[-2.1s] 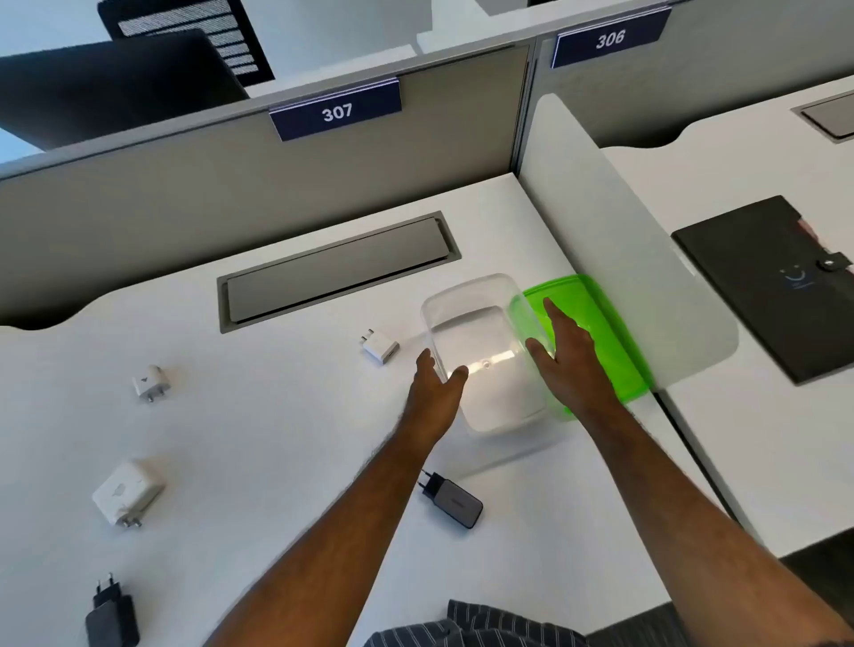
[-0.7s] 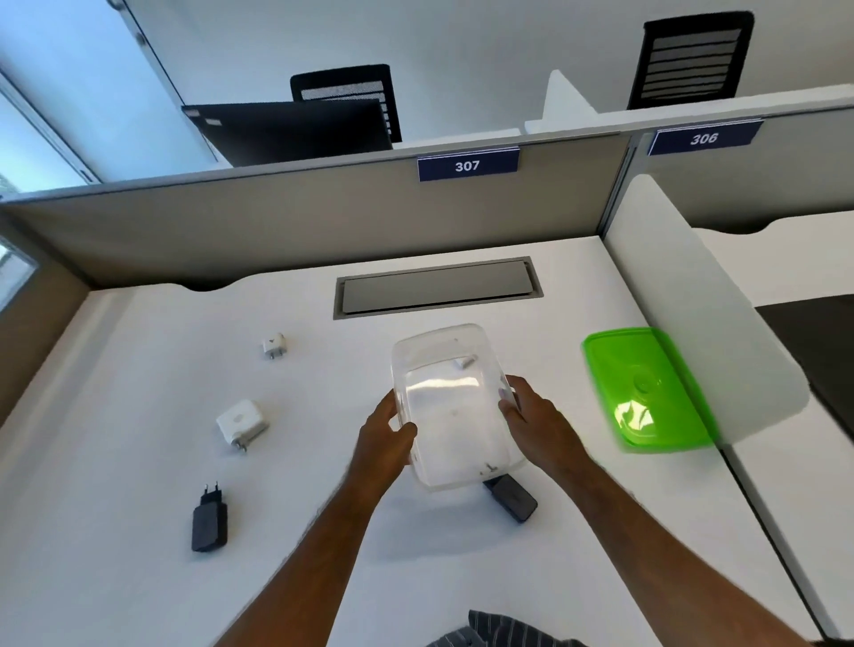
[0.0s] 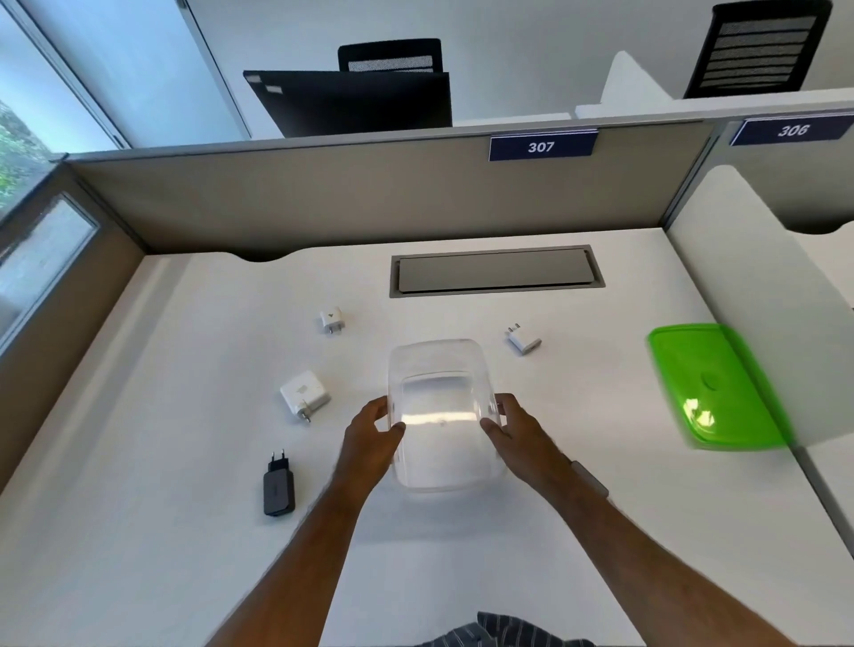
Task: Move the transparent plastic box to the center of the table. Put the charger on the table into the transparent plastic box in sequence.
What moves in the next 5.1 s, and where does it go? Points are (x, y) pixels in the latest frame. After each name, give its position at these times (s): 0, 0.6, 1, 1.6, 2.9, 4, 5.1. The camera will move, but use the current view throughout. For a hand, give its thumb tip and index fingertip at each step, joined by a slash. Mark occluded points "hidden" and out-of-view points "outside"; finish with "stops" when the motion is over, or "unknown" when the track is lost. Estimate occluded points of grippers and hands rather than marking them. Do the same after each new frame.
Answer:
transparent plastic box: (443, 414) (426, 417) stops
black charger: (279, 488) (279, 488) (279, 488) (279, 488) (282, 470) (412, 452) (400, 463)
left hand: (401, 425)/(390, 398) (389, 423)/(372, 398) (304, 418)/(291, 396) (233, 482)/(213, 467) (232, 487)/(206, 465) (301, 466)/(263, 456) (301, 464)/(263, 454)
right hand: (482, 420)/(487, 408) (459, 428)/(477, 405) (421, 404)/(426, 377) (301, 455)/(303, 428) (269, 502)/(260, 455) (402, 475)/(401, 436) (403, 465)/(403, 439)

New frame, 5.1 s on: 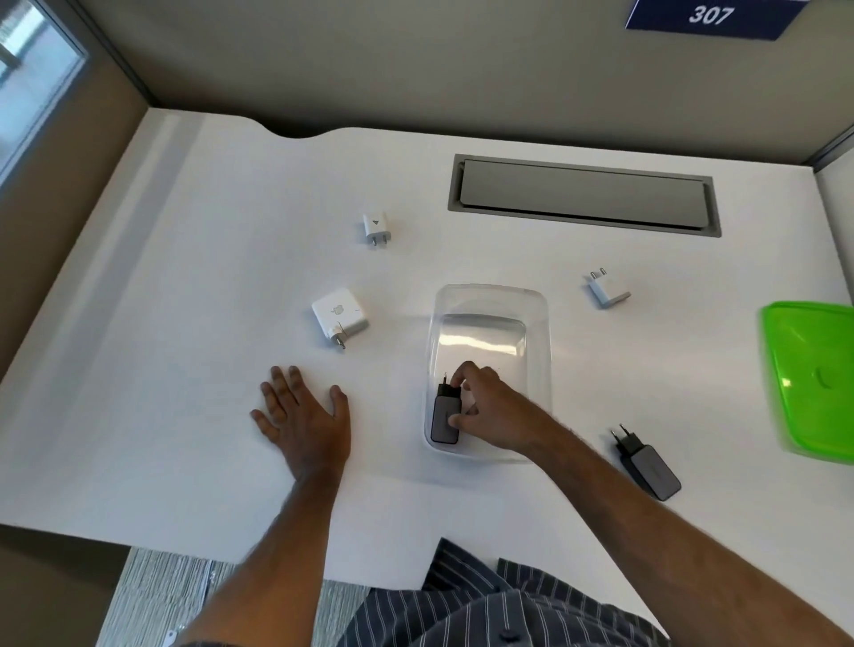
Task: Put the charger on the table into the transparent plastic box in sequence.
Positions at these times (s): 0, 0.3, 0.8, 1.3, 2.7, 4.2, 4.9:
large white square charger: (339, 315) (339, 315) (339, 315) (334, 315) (461, 335) (459, 346) (459, 346)
right hand: (452, 420)/(455, 391) (441, 366)/(453, 353) (358, 324)/(349, 294) (353, 334)/(337, 297) (471, 365)/(485, 326) (505, 326)/(507, 307) (600, 309)/(610, 288)

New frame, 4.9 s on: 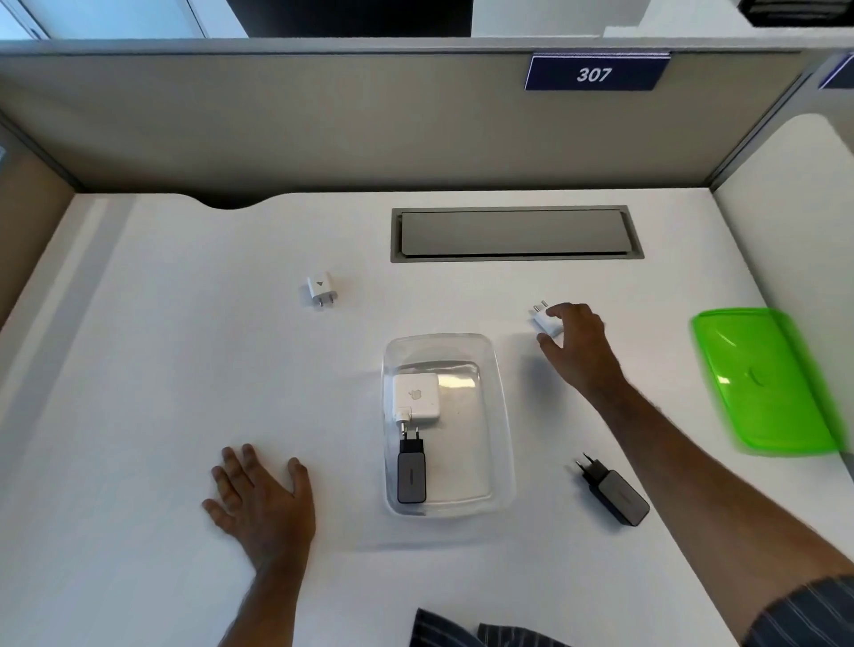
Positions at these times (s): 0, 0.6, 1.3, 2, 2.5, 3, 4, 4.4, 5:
small white charger: (548, 320) (544, 319) (462, 360) (454, 373) (449, 382) (459, 377) stops
small white charger with logo: (320, 287) (320, 287) (320, 287) (320, 287) (320, 287) (320, 287) (320, 286) (362, 279) (454, 386)
right hand: (546, 341)/(551, 320) (547, 332)/(547, 312) (470, 378)/(467, 351) (487, 407)/(463, 388) (456, 381)/(441, 362) (345, 300)/(348, 294) (333, 294)/(328, 280) (366, 293)/(366, 263) (450, 397)/(446, 376)

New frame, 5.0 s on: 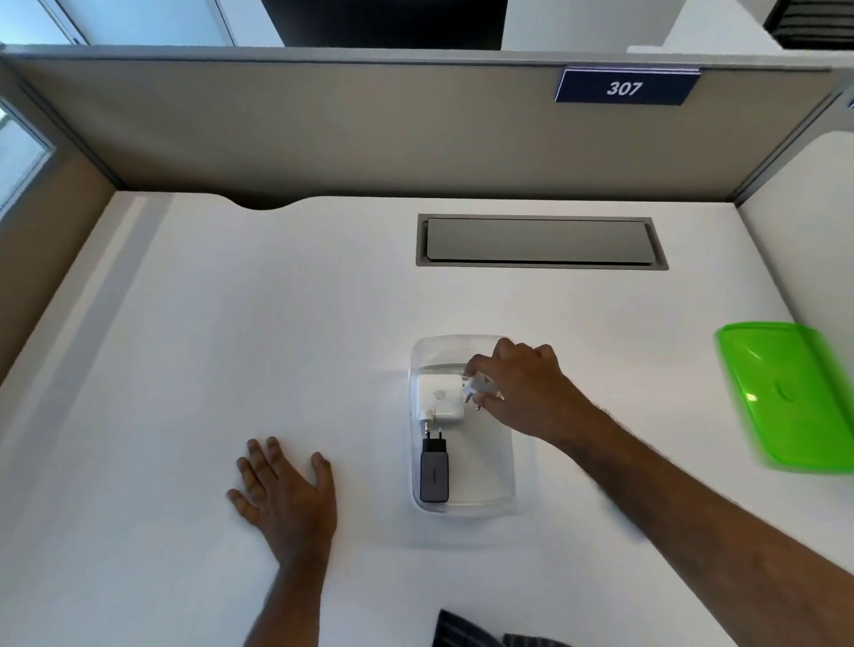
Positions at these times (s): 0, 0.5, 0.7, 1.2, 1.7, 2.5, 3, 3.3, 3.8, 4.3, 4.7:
small white charger with logo: (480, 387) (477, 416) (475, 421) (477, 419) (480, 405) (489, 409) stops
black charger: (625, 494) (625, 494) (625, 494) hidden hidden hidden (632, 497) (635, 496) (601, 456) (492, 441) (469, 459)
left hand: (315, 462)/(270, 449) (315, 461)/(269, 448) (315, 462)/(268, 448) (315, 461)/(269, 449) (316, 462)/(269, 449) (317, 464)/(271, 450) (312, 487)/(281, 455) (314, 489)/(283, 455) (351, 463)/(332, 423) (362, 452)/(345, 412) (363, 451)/(346, 411)
right hand: (477, 397)/(473, 376) (491, 438)/(492, 417) (491, 425)/(490, 418) (505, 434)/(503, 414) (505, 423)/(502, 411) (596, 445)/(601, 436) (626, 526)/(645, 491) (636, 525)/(649, 497) (587, 477)/(602, 451) (479, 462)/(501, 424) (463, 470)/(483, 443)

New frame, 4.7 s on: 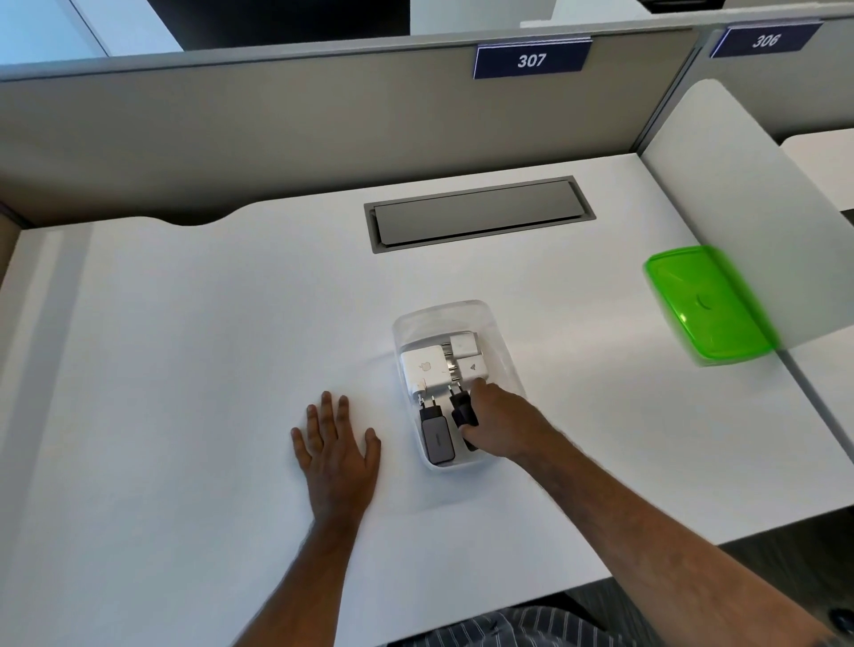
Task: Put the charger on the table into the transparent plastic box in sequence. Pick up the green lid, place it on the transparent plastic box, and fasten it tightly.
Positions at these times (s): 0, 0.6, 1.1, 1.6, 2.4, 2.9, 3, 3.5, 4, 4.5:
left hand: (365, 435)/(339, 403) (365, 437)/(340, 404) (366, 436)/(341, 407) (365, 377)/(351, 359) (589, 332)/(568, 299) (677, 331)/(651, 305) (688, 331)/(662, 305) (714, 311)/(682, 299) (705, 312)/(686, 303) (685, 314)/(691, 292)
right hand: (464, 425)/(476, 398) (458, 437)/(475, 399) (484, 398)/(495, 375) (574, 392)/(590, 373) (698, 365)/(711, 343) (743, 347)/(757, 338) (743, 346)/(761, 333) (732, 353)/(754, 328) (732, 352)/(753, 332) (767, 309)/(776, 288)

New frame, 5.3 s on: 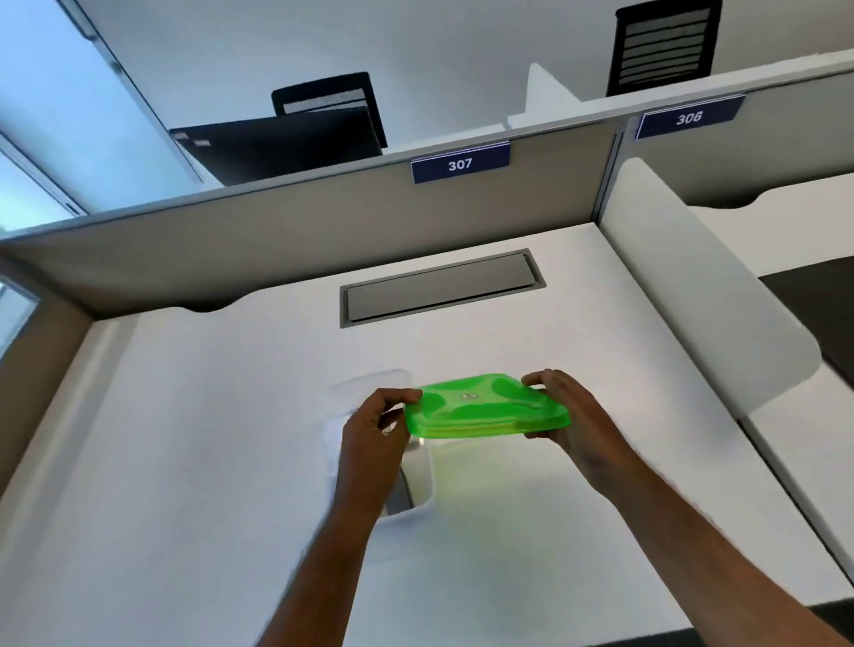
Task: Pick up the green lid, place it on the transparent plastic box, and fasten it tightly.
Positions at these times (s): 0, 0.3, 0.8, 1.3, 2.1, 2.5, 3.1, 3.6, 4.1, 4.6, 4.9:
green plastic lid: (483, 406) (412, 449) (375, 471) (373, 454) (382, 442) (383, 444) (387, 446) (389, 455) (390, 457) (391, 459) (388, 466)
left hand: (404, 423)/(410, 405) (324, 464)/(342, 441) (304, 459)/(295, 437) (312, 414)/(304, 402) (332, 392)/(329, 386) (342, 391)/(336, 385) (342, 393)/(340, 382) (343, 402)/(343, 388) (344, 404)/(343, 392) (346, 405)/(344, 392) (339, 413)/(336, 402)
right hand: (538, 382)/(518, 391) (455, 428)/(456, 420) (408, 449)/(414, 424) (400, 433)/(404, 402) (404, 420)/(411, 390) (408, 422)/(416, 404) (381, 388)/(399, 368) (378, 405)/(401, 377) (397, 370)/(406, 383) (399, 379)/(409, 385) (407, 428)/(422, 423)

